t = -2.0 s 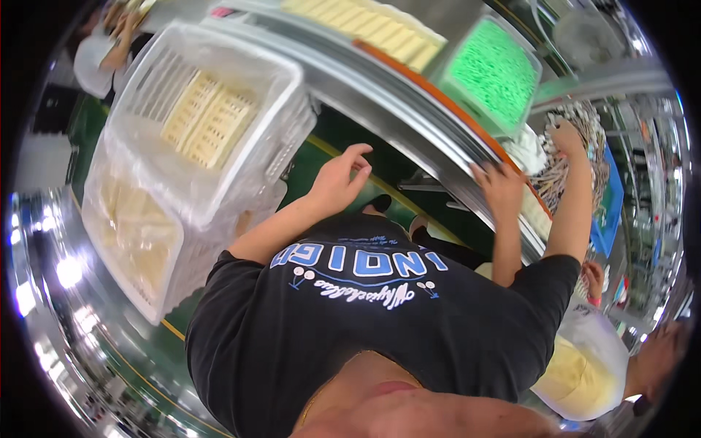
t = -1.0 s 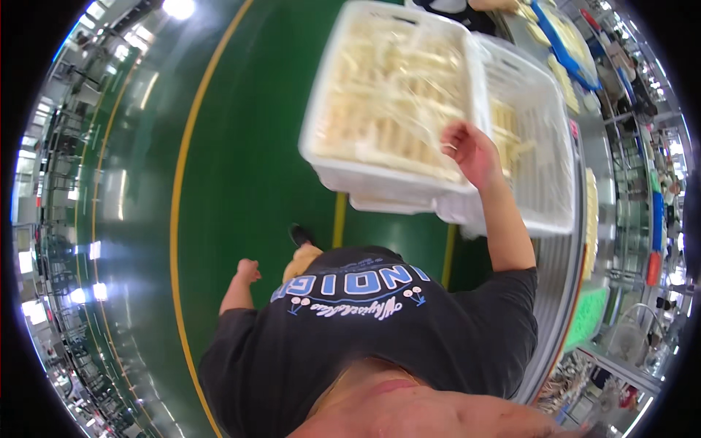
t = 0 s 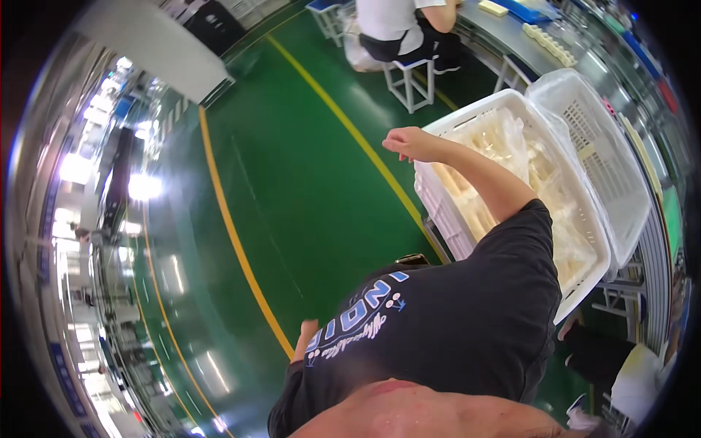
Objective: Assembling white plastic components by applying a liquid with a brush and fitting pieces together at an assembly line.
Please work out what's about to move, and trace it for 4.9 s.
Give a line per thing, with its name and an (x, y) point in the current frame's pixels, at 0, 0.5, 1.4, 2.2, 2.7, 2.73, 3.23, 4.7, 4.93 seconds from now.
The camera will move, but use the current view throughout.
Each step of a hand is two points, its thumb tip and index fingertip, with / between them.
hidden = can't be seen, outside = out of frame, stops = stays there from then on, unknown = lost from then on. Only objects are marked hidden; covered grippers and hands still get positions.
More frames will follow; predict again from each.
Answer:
left hand: (322, 311)/(319, 308) (258, 225)/(257, 224) (301, 116)/(298, 119) (327, 33)/(328, 30) outside outside outside outside outside
right hand: (384, 144)/(391, 151) (416, 97)/(423, 101) (378, 31)/(379, 32) outside outside outside outside outside outside

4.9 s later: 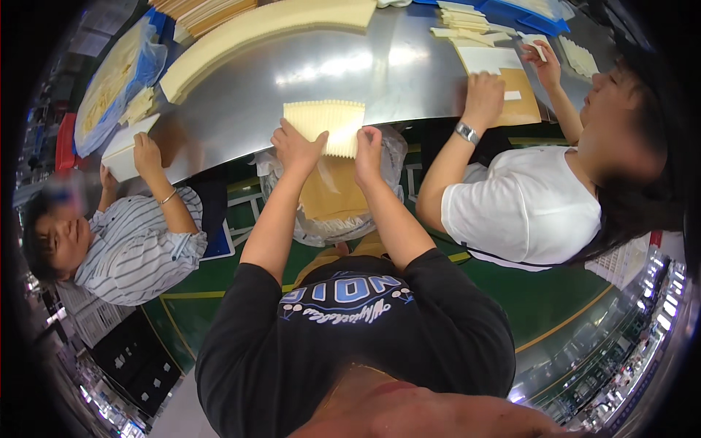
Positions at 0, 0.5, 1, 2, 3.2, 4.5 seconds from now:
larger row of cream plastic slats: (325, 125) (324, 126) (323, 134) (517, 314) (618, 221) (567, 100)
left hand: (327, 136)/(283, 119) (327, 142)/(282, 125) (326, 156)/(279, 137) (500, 327)/(510, 290) (615, 230)/(613, 199) (575, 110)/(565, 90)
right hand: (359, 132)/(363, 129) (365, 132)/(339, 123) (366, 140)/(335, 131) (522, 347)/(525, 328) (628, 241)/(626, 225) (582, 107)/(576, 110)

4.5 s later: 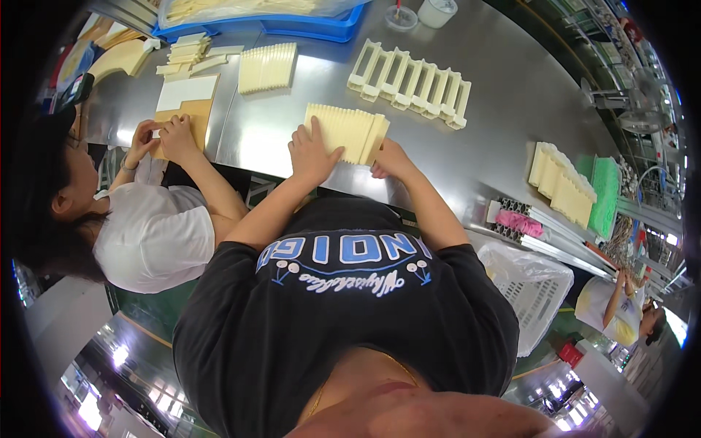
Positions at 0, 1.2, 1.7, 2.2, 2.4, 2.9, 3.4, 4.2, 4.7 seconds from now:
larger row of cream plastic slats: (347, 134) (353, 135) (351, 134) (349, 131) (353, 134) (355, 135) (373, 145) stops
smaller row of cream plastic slats: (267, 68) (267, 68) (267, 68) (267, 68) (267, 68) (267, 68) (270, 65) (301, 126) (308, 125)
left hand: (340, 148)/(313, 116) (370, 160)/(367, 125) (367, 155)/(360, 120) (365, 153)/(356, 117) (341, 136)/(324, 103) (335, 138)/(317, 113) (290, 67)/(247, 54) (323, 143)/(284, 111) (328, 136)/(287, 108)
right hand: (373, 148)/(370, 152) (388, 132)/(393, 122) (384, 135)/(403, 120) (378, 143)/(404, 121) (383, 143)/(406, 120) (388, 143)/(394, 143) (408, 150)/(416, 159) (394, 86)/(395, 85) (393, 67)/(394, 66)

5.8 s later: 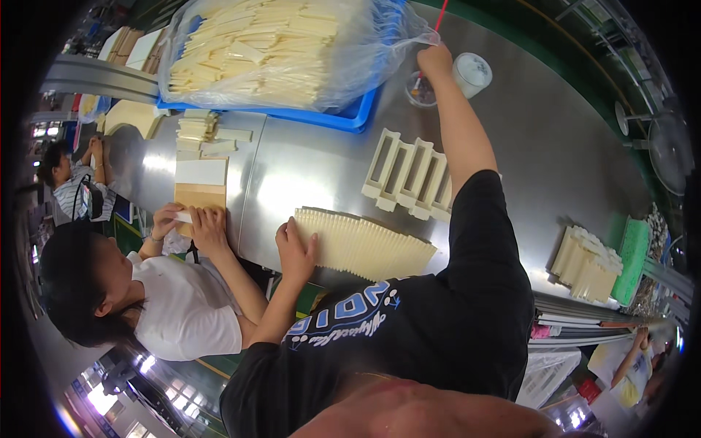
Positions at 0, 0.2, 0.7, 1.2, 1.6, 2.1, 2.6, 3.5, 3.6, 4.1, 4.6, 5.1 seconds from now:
thin red brush: (436, 31) (439, 44) (520, 82) (503, 78) (518, 91) (521, 89) (517, 148) (357, 179) (357, 180) (359, 182) (378, 189) (405, 200)
right hand: (424, 51)/(425, 51) (423, 60)/(424, 65) (504, 67)/(499, 70) (501, 67)/(496, 74) (527, 84)/(517, 86) (526, 83)/(516, 84) (536, 159)/(526, 150) (367, 167)/(361, 171) (367, 167)/(361, 172) (367, 171)/(361, 175) (384, 179)/(379, 182) (411, 189)/(405, 192)

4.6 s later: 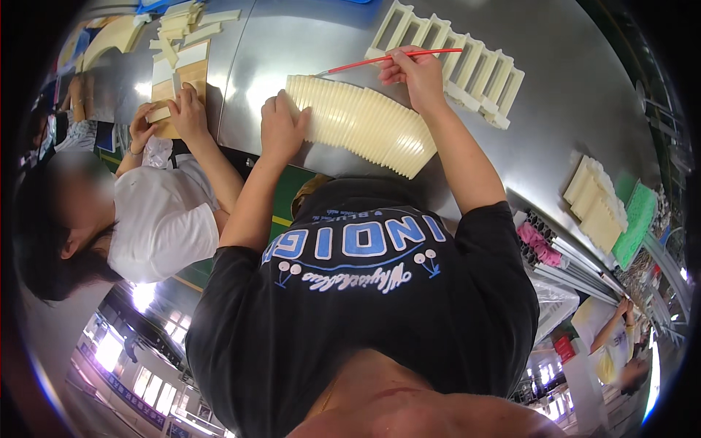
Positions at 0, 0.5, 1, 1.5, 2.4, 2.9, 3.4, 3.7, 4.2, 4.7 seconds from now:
larger row of cream plastic slats: (389, 132) (389, 132) (389, 132) (389, 132) (385, 128) (383, 128) (382, 128) (383, 129) (383, 122) (410, 117)
smaller row of cream plastic slats: (317, 108) (318, 109) (316, 109) (322, 109) (318, 108) (318, 108) (318, 108) (318, 108) (318, 108) (330, 99)
thin red brush: (388, 59) (418, 73) (443, 85) (459, 94) (485, 112) (491, 118) (503, 130) (510, 138) (536, 144) (413, 197)
left hand: (306, 109)/(282, 90) (307, 110)/(283, 90) (306, 108)/(281, 89) (327, 113)/(315, 85) (428, 172)/(445, 158) unknown
right hand: (395, 51)/(388, 54) (426, 66)/(419, 68) (453, 81)/(445, 82) (470, 89)/(460, 90) (496, 108)/(487, 110) (505, 114)/(497, 114) (516, 128)/(507, 127) (524, 137)/(516, 135) (558, 154)/(547, 146) (427, 198)/(417, 192)

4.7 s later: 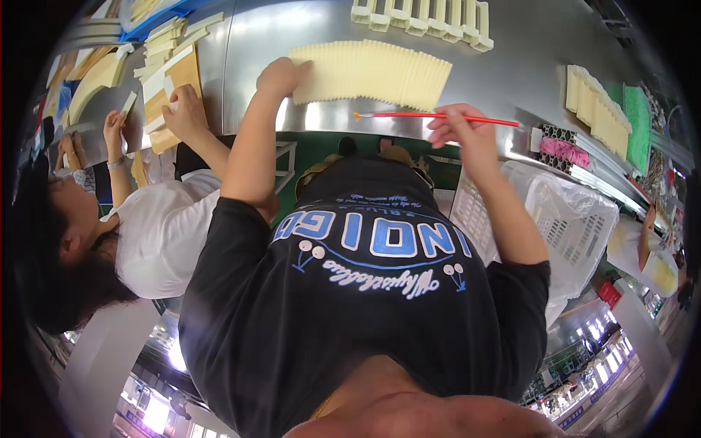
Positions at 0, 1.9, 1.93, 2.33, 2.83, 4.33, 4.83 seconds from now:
larger row of cream plastic slats: (403, 74) (400, 71) (400, 71) (426, 84) (404, 87) stops
smaller row of cream plastic slats: (325, 71) (318, 66) (317, 64) (315, 84) (315, 84) (315, 84) (314, 94)
thin red brush: (436, 116) (441, 133) (442, 134) (459, 142) (471, 150) outside outside
left hand: (309, 63)/(292, 78) (310, 56)/(290, 76) (309, 55)/(288, 75) (427, 60)/(443, 60) (432, 86)/(445, 88) (278, 69)/(261, 56) (293, 73)/(288, 82)
right hand: (450, 110)/(437, 112) (452, 133)/(441, 128) (454, 134)/(443, 129) (468, 144)/(458, 138) (478, 152)/(469, 146) outside outside

